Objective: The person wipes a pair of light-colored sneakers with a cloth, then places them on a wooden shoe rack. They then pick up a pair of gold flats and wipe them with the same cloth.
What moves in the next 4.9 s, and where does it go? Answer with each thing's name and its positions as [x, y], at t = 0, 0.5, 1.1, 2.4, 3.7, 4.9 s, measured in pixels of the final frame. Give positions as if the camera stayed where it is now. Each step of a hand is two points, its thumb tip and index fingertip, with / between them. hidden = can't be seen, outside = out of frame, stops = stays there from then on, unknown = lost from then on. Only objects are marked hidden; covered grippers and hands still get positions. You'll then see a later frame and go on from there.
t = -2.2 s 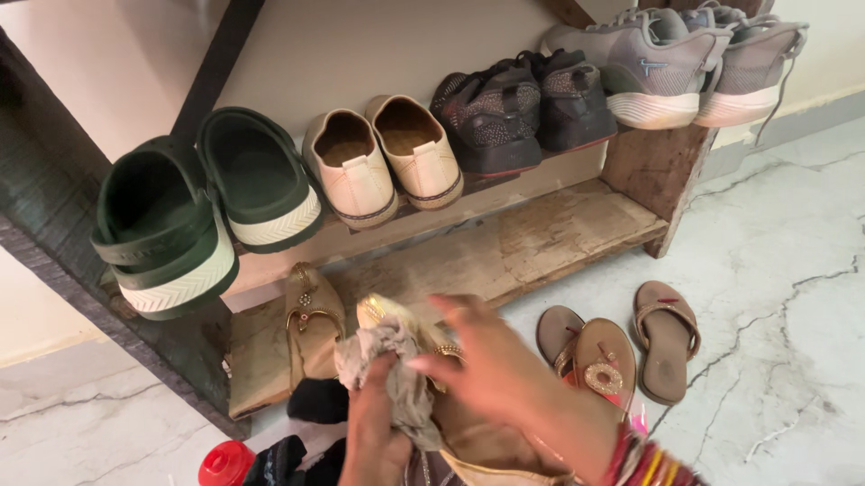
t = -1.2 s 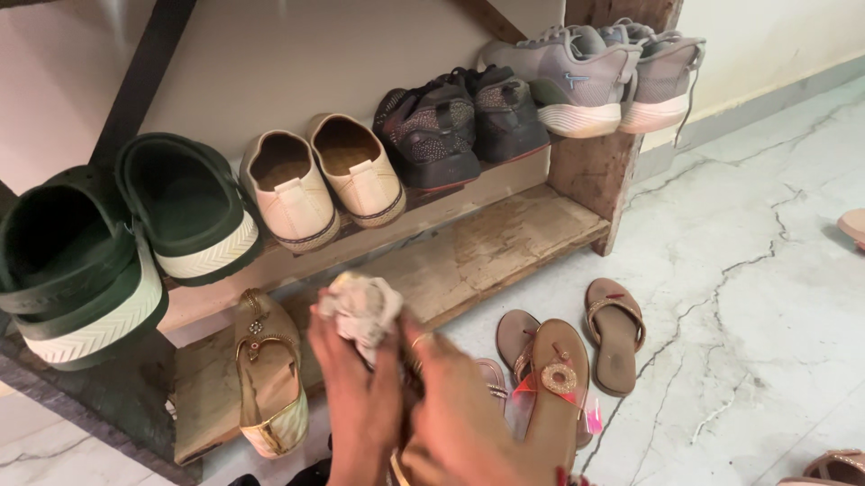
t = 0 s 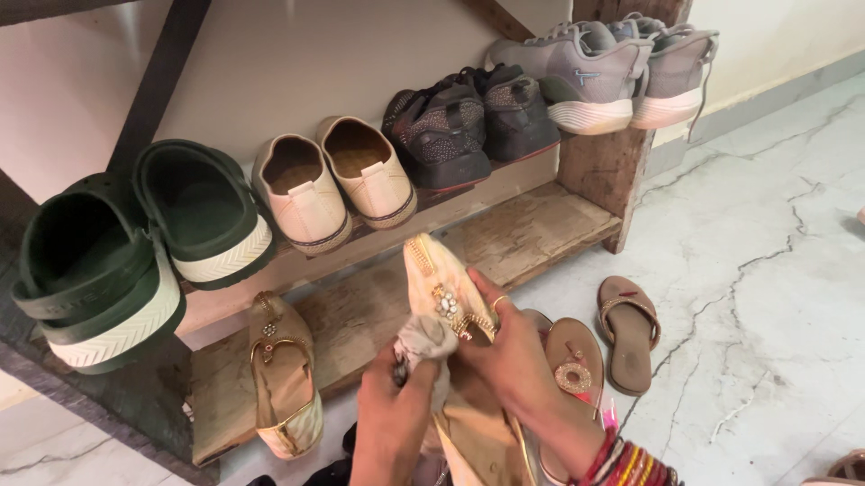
gold embellished flat shoe: [466, 371] [469, 368] [457, 363] [502, 334] [483, 380] [446, 345]
crumpled grey-beige cloth: [424, 346] [418, 317] [445, 328] [453, 354] [393, 320] [395, 336]
left hand: [421, 358]/[420, 343] [428, 343]/[422, 311] [466, 355]/[442, 308] [469, 363]/[457, 344] [413, 321]/[398, 305] [414, 348]/[392, 334]
right hand: [453, 344]/[473, 274] [451, 333]/[468, 274] [459, 343]/[456, 279] [499, 298]/[515, 251] [458, 351]/[467, 290] [480, 360]/[475, 332]

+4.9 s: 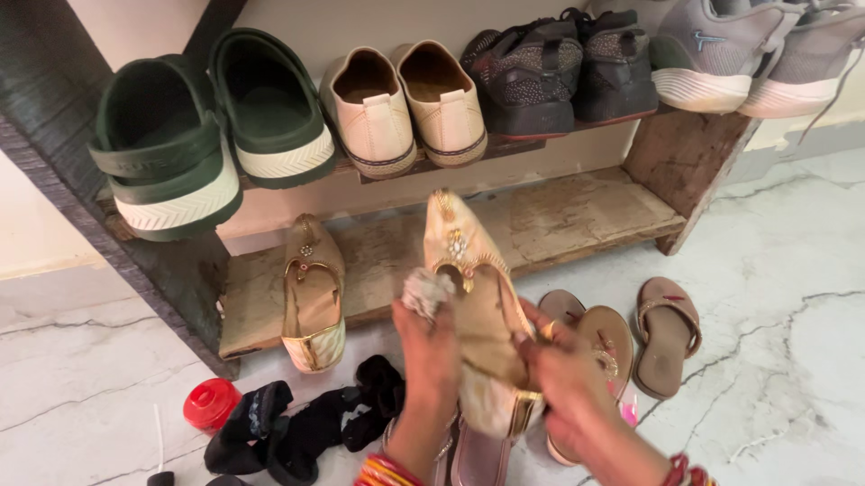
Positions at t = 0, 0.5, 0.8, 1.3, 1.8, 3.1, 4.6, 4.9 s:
gold embellished flat shoe: [478, 313] [503, 298] [453, 333] [461, 332] [416, 338] [510, 348] [505, 339] [435, 333]
crumpled grey-beige cloth: [427, 293] [482, 356] [385, 310] [444, 321] [518, 335] [552, 240] [554, 223] [493, 318]
left hand: [446, 309]/[424, 291] [500, 373]/[474, 352] [399, 312]/[403, 304] [397, 299]/[381, 321] [390, 300]/[395, 304] [509, 351]/[492, 310] [506, 332]/[485, 282] [423, 305]/[412, 283]
right hand: [513, 335]/[510, 305] [537, 323]/[533, 296] [488, 352]/[484, 316] [464, 374]/[477, 316] [543, 302]/[545, 304] [557, 242]/[544, 227] [547, 218]/[541, 212] [472, 314]/[469, 305]

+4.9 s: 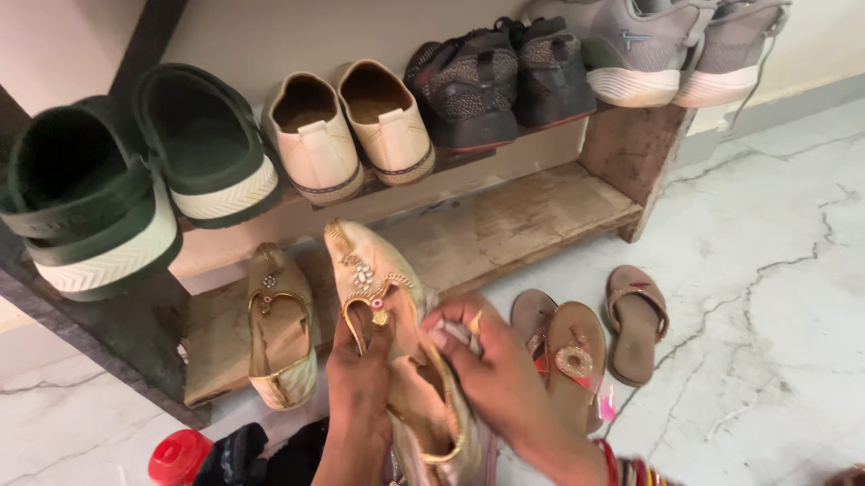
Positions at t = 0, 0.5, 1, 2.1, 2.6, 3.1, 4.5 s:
gold embellished flat shoe: [403, 351] [455, 349] [395, 330] [372, 300] [486, 327] [368, 307] [478, 361]
crumpled grey-beige cloth: [457, 332] [491, 242] [466, 319] [446, 334] [521, 233] [435, 414] [491, 251]
left hand: [387, 325]/[375, 302] [443, 340]/[427, 300] [381, 325]/[339, 328] [392, 312]/[391, 304] [494, 360]/[473, 323] [388, 321]/[382, 312] [463, 393]/[448, 358]
right hand: [435, 331]/[431, 321] [480, 254]/[475, 244] [439, 336]/[449, 300] [450, 375]/[448, 354] [527, 230]/[526, 214] [422, 424]/[425, 414] [490, 288]/[462, 256]

